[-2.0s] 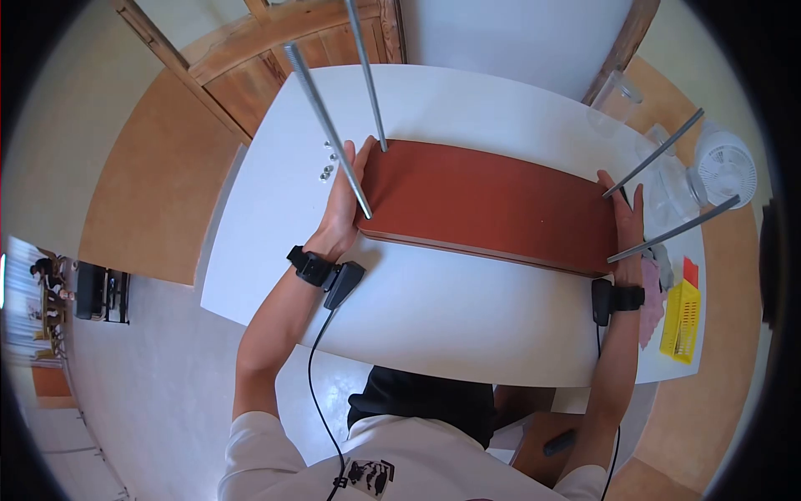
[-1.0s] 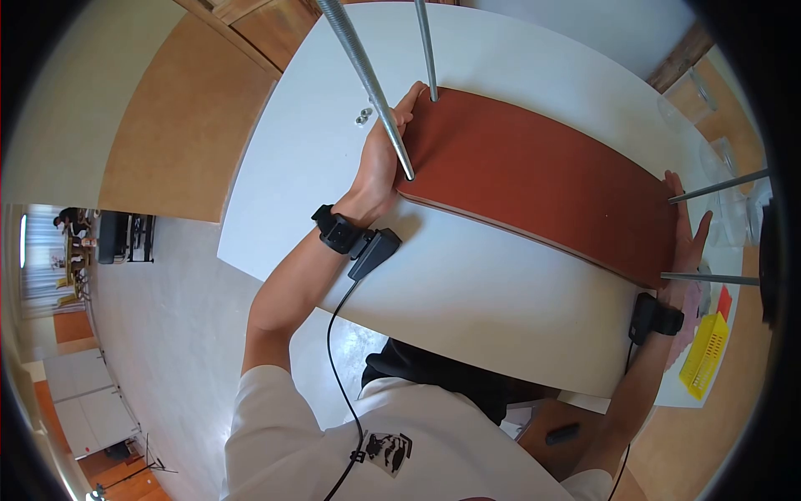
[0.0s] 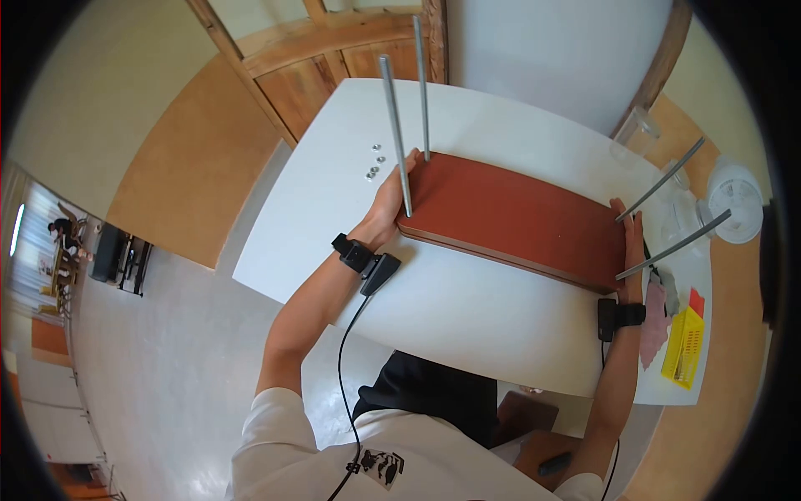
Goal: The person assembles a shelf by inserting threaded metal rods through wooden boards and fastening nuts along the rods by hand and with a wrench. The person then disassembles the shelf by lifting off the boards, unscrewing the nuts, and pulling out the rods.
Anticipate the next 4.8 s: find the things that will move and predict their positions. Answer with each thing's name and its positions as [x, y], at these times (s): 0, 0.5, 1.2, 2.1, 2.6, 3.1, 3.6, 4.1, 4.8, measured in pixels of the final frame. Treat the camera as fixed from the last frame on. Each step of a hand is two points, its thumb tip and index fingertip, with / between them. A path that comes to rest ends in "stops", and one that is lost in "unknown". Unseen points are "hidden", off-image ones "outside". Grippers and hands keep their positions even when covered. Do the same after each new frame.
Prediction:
silver metal nut: [369, 175] hidden hidden [394, 59] [381, 58] [370, 58] [380, 62] [381, 54] [376, 58]
left hand: [412, 159]/[421, 154] [376, 179]/[363, 178] [374, 185]/[369, 180] [383, 63]/[384, 42] [373, 54]/[400, 59] [369, 58]/[383, 54] [401, 66]/[388, 56] [385, 63]/[376, 57] [361, 48]/[393, 56]
right hand: [638, 217]/[617, 199] [638, 219]/[615, 210] [628, 223]/[616, 212] [624, 223]/[616, 212] stops

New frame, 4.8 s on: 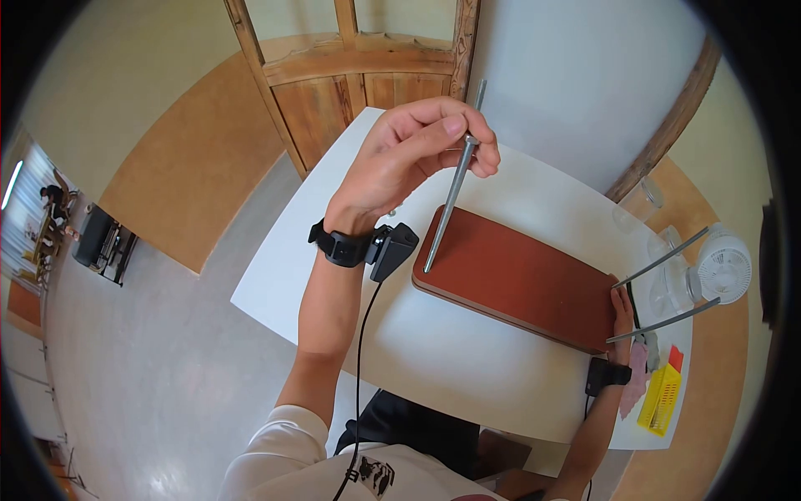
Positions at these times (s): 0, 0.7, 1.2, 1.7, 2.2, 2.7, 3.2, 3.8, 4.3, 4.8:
left hand: [459, 122]/[482, 137] [477, 144]/[482, 125] [467, 136]/[479, 122] [458, 120]/[482, 119] [476, 134]/[473, 123] [457, 115]/[496, 144] [481, 151]/[452, 137] [485, 142]/[465, 126] [465, 132]/[471, 117] [459, 139]/[471, 113]
right hand: [615, 290]/[611, 279] [616, 290]/[611, 278] [615, 290]/[611, 280] [616, 290]/[612, 279] [616, 289]/[610, 278] [615, 290]/[611, 277] [617, 290]/[615, 277] [697, 330]/[705, 317] [552, 241]/[548, 212] [476, 138]/[490, 124]

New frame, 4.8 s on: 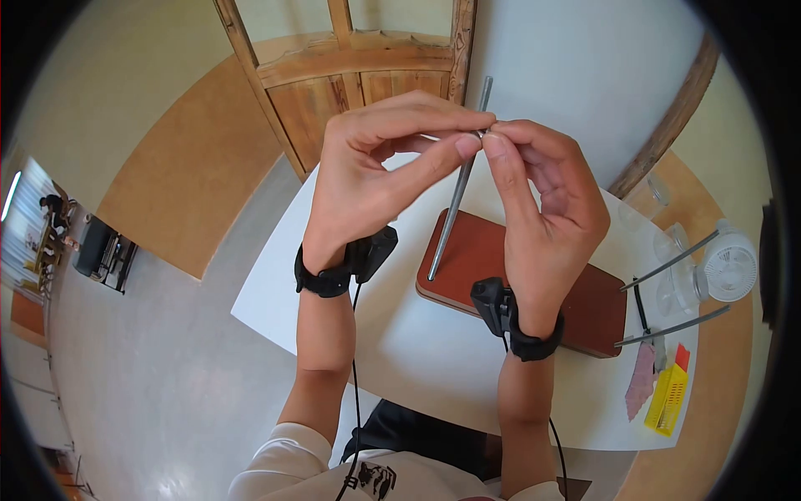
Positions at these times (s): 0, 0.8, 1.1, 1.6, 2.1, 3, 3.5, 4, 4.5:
silver metal nut: [481, 133] [493, 157] [484, 153] [487, 154] [485, 154] [485, 157] [486, 159] [482, 166] [491, 167]
left hand: [467, 144]/[479, 114] [477, 158]/[484, 134] [476, 152]/[495, 139] [483, 152]/[503, 143] [486, 172]/[488, 135] [491, 172]/[499, 143] [489, 174]/[492, 148] [476, 162]/[490, 154] [484, 162]/[499, 158]
right hand: [487, 143]/[502, 127] [465, 179]/[480, 159] [466, 186]/[466, 178] [468, 185]/[466, 172] [466, 185]/[469, 183] [469, 192]/[466, 178] [469, 199]/[469, 185] [487, 197]/[485, 199] [478, 208]/[485, 205]

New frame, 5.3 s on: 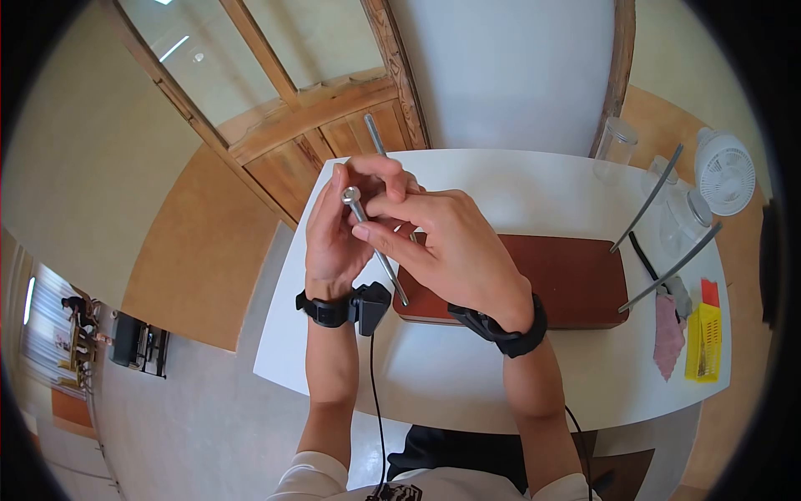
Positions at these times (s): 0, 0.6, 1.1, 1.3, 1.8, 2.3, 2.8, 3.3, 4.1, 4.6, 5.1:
silver metal nut: [352, 195] [350, 200] [353, 198] [356, 193] [353, 202] [357, 207] [387, 189] [376, 190] [357, 191] [361, 191] [368, 201]
left hand: [318, 168]/[387, 173] [297, 172]/[380, 167] [302, 176]/[396, 160] [304, 182]/[394, 160] [319, 193]/[378, 211] [316, 183]/[372, 190] [353, 180]/[375, 194] [336, 181]/[385, 185] [329, 189]/[349, 161] [370, 249]/[384, 242] [379, 251]/[394, 249]
right hand: [364, 233]/[377, 219] [363, 234]/[376, 224] [364, 231]/[376, 224] [367, 233]/[375, 221] [365, 231]/[378, 225] [358, 241]/[369, 232] [381, 222]/[375, 212] [360, 219]/[368, 209] [343, 226]/[340, 205] [405, 176]/[399, 142] [370, 205]/[354, 176]

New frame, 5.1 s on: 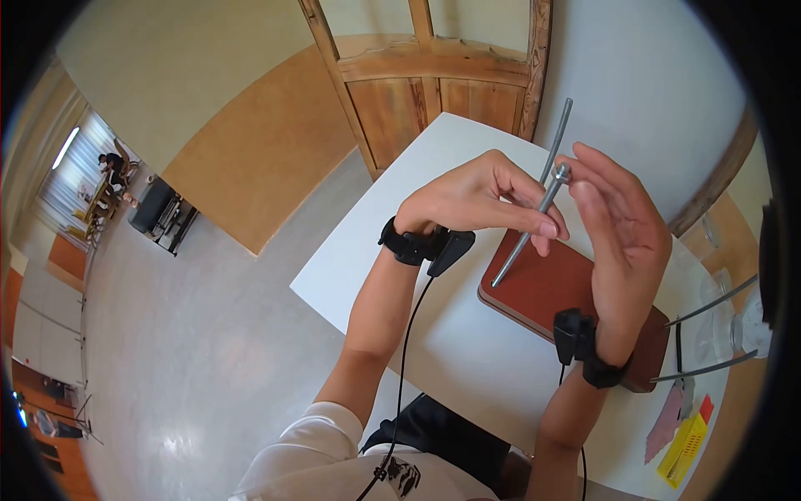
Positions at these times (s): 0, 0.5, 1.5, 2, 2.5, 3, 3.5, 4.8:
right hand: [588, 182]/[579, 147] [555, 173]/[556, 146] [580, 176]/[571, 142] [559, 166]/[566, 130] [555, 176]/[560, 134] [554, 169]/[570, 121] [580, 170]/[571, 128] [570, 159]/[587, 122]

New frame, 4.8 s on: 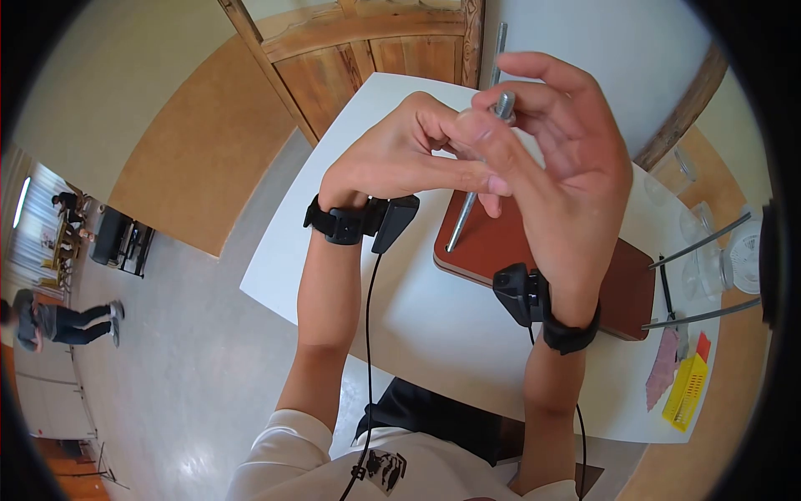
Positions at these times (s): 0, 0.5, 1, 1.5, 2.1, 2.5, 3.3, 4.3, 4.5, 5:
silver metal nut: [501, 114] [493, 113] [495, 112] [493, 115] [496, 120] [489, 107] [489, 114] [486, 120] [486, 120] [486, 127]
right hand: [509, 90]/[527, 43] [502, 108]/[500, 67] [479, 137]/[466, 115] [484, 108]/[483, 80] [481, 127]/[483, 101] [619, 95]/[574, 70] [662, 101]/[577, 65] [627, 90]/[526, 69] [649, 98]/[560, 75] [619, 85]/[526, 58]

